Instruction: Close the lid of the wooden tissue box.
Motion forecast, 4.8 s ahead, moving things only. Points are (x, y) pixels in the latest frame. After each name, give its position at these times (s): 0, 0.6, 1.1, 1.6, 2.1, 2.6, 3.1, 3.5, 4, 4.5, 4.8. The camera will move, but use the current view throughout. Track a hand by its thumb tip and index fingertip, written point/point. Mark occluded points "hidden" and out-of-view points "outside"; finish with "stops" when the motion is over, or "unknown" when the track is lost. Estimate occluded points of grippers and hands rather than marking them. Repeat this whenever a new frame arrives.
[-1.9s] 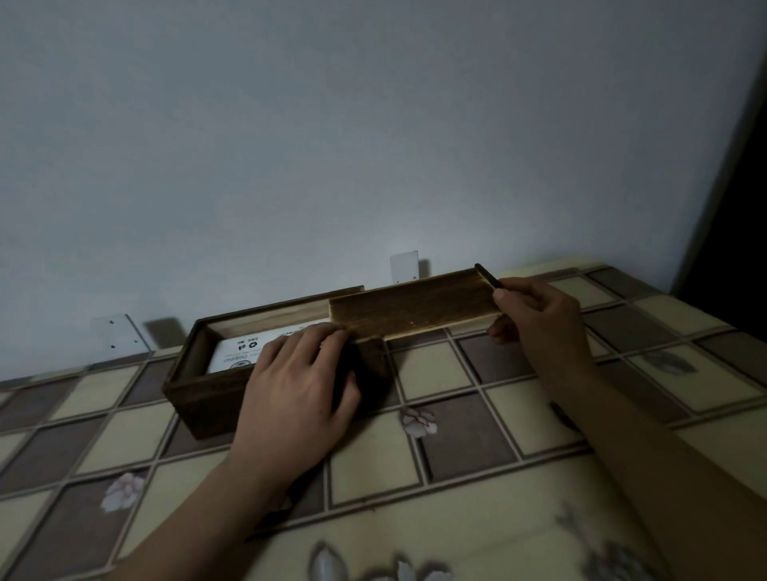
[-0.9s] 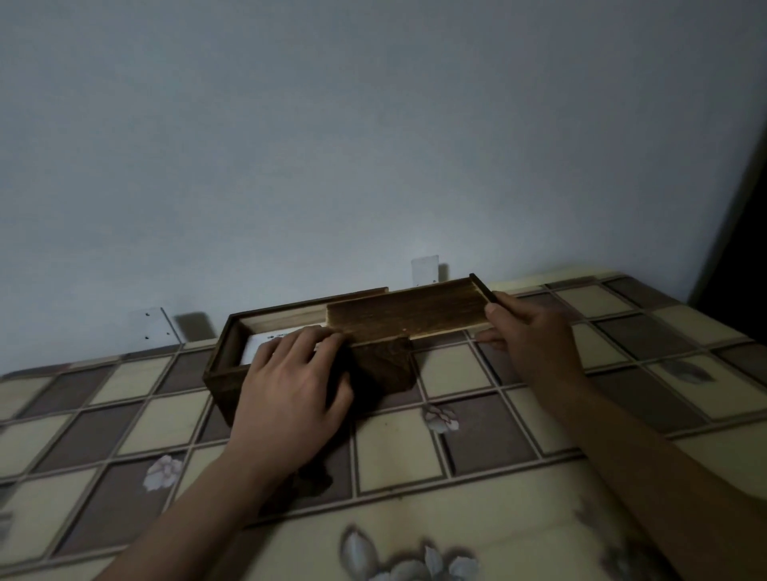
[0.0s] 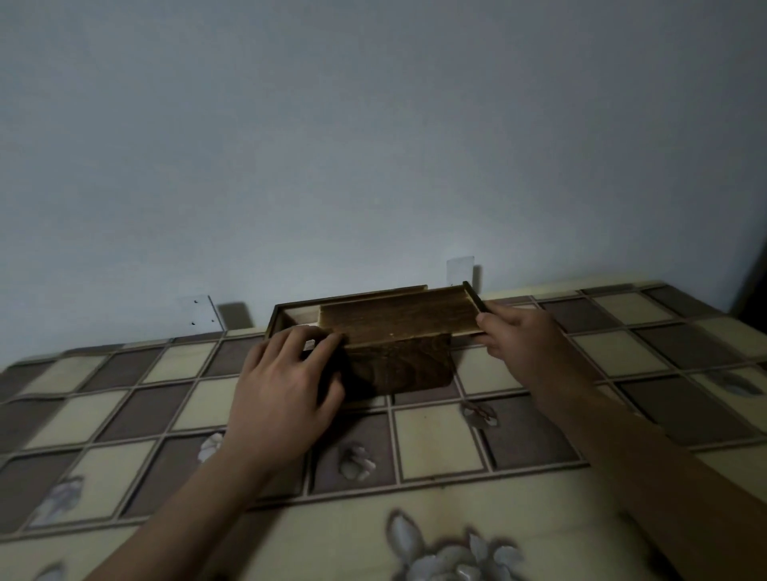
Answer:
wooden tissue box: (360, 347) (362, 349) (360, 350) (356, 350) (357, 350) (361, 348) (360, 348) (351, 328) (338, 327) (339, 342) (341, 348)
wooden sliding lid: (399, 316) (374, 322) (364, 322) (358, 323) (355, 324) (358, 323) (356, 323) (349, 310) (339, 328) (342, 351) (344, 361)
left hand: (330, 379)/(330, 344) (308, 385)/(306, 343) (298, 391)/(293, 347) (291, 391)/(285, 350) (288, 363)/(292, 332) (285, 341)/(284, 350) (281, 343)/(279, 357) (267, 330)/(275, 344) (257, 359)/(270, 363) (255, 382)/(270, 368) (256, 395)/(271, 369)
right hand: (478, 316)/(468, 304) (452, 315)/(451, 307) (439, 317)/(441, 306) (439, 321)/(431, 310) (436, 322)/(417, 310) (429, 317)/(431, 320) (428, 316)/(429, 320) (430, 309)/(421, 308) (425, 344)/(412, 307) (423, 361)/(422, 325) (427, 372)/(425, 345)

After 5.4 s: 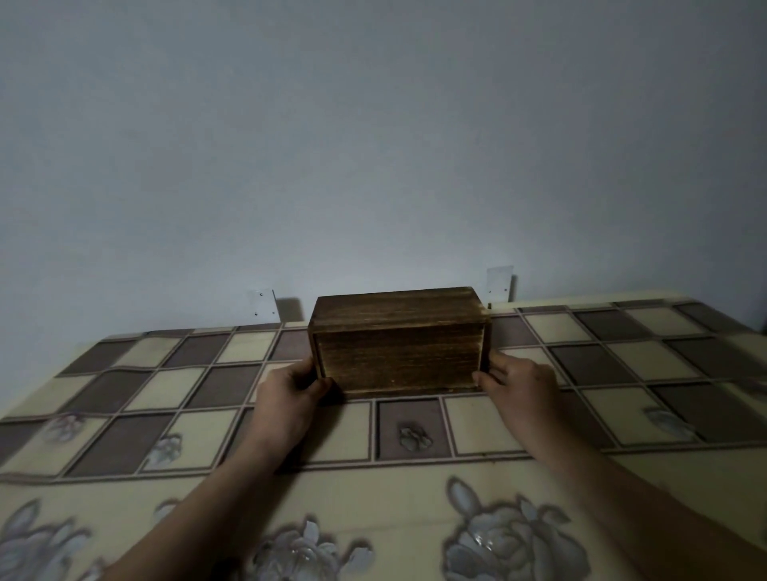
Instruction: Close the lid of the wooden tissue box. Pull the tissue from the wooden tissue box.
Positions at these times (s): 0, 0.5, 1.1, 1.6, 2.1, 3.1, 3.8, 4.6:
wooden tissue box: (400, 343) (398, 343) (401, 342) (401, 341) (395, 334) (395, 369) (401, 387) (399, 390)
left hand: (327, 380)/(340, 363) (297, 377)/(326, 362) (318, 317)/(320, 333) (319, 314)/(326, 328) (311, 323)/(320, 334) (307, 390)/(324, 376) (301, 394)/(321, 414) (351, 355)/(361, 357)
right hand: (475, 375)/(471, 362) (502, 347)/(482, 346) (459, 296)/(471, 309) (462, 299)/(471, 315) (467, 304)/(477, 340) (479, 366)/(474, 380) (483, 405)/(494, 426) (415, 339)/(404, 337)

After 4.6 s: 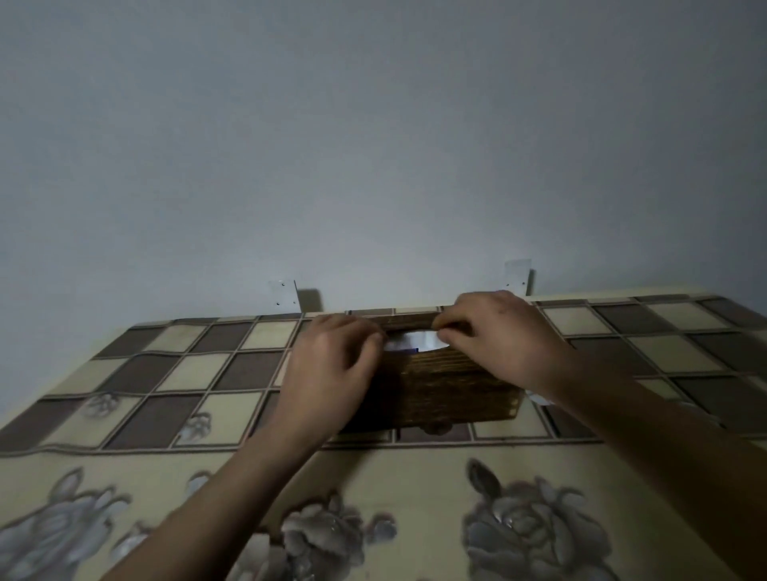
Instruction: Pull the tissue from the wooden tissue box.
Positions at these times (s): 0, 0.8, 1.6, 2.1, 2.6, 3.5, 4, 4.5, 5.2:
white tissue: (415, 341) (415, 341) hidden hidden (392, 339) (408, 335) (423, 335) (414, 333) (392, 332)
left hand: (375, 337)/(384, 341) (407, 351)/(403, 354) (405, 346)/(391, 327) (387, 340)/(384, 324) (383, 342)/(400, 319) (418, 340)/(404, 330) (413, 340)/(397, 338) (394, 333)/(381, 334) (376, 320)/(371, 327)
right hand: (436, 324)/(425, 322) (416, 329)/(403, 322) (406, 327)/(398, 324) (398, 328)/(397, 328) (390, 333)/(396, 340) (426, 342)/(426, 344) (437, 328)/(418, 309) (427, 325)/(409, 328) (401, 328)/(400, 334)

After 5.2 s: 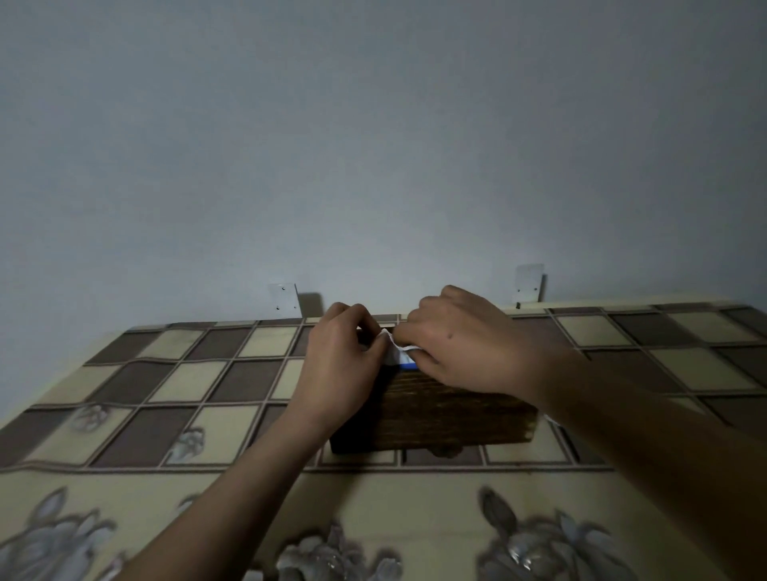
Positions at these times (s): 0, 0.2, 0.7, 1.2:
white tissue: (400, 349) (398, 347) (421, 344) (422, 343)
left hand: (382, 333)/(376, 341) (376, 329)/(371, 338) (400, 343)/(385, 345) (389, 344)/(376, 343)
right hand: (410, 342)/(408, 349) (410, 334)/(401, 337) (416, 322)/(422, 318) (428, 351)/(449, 343)

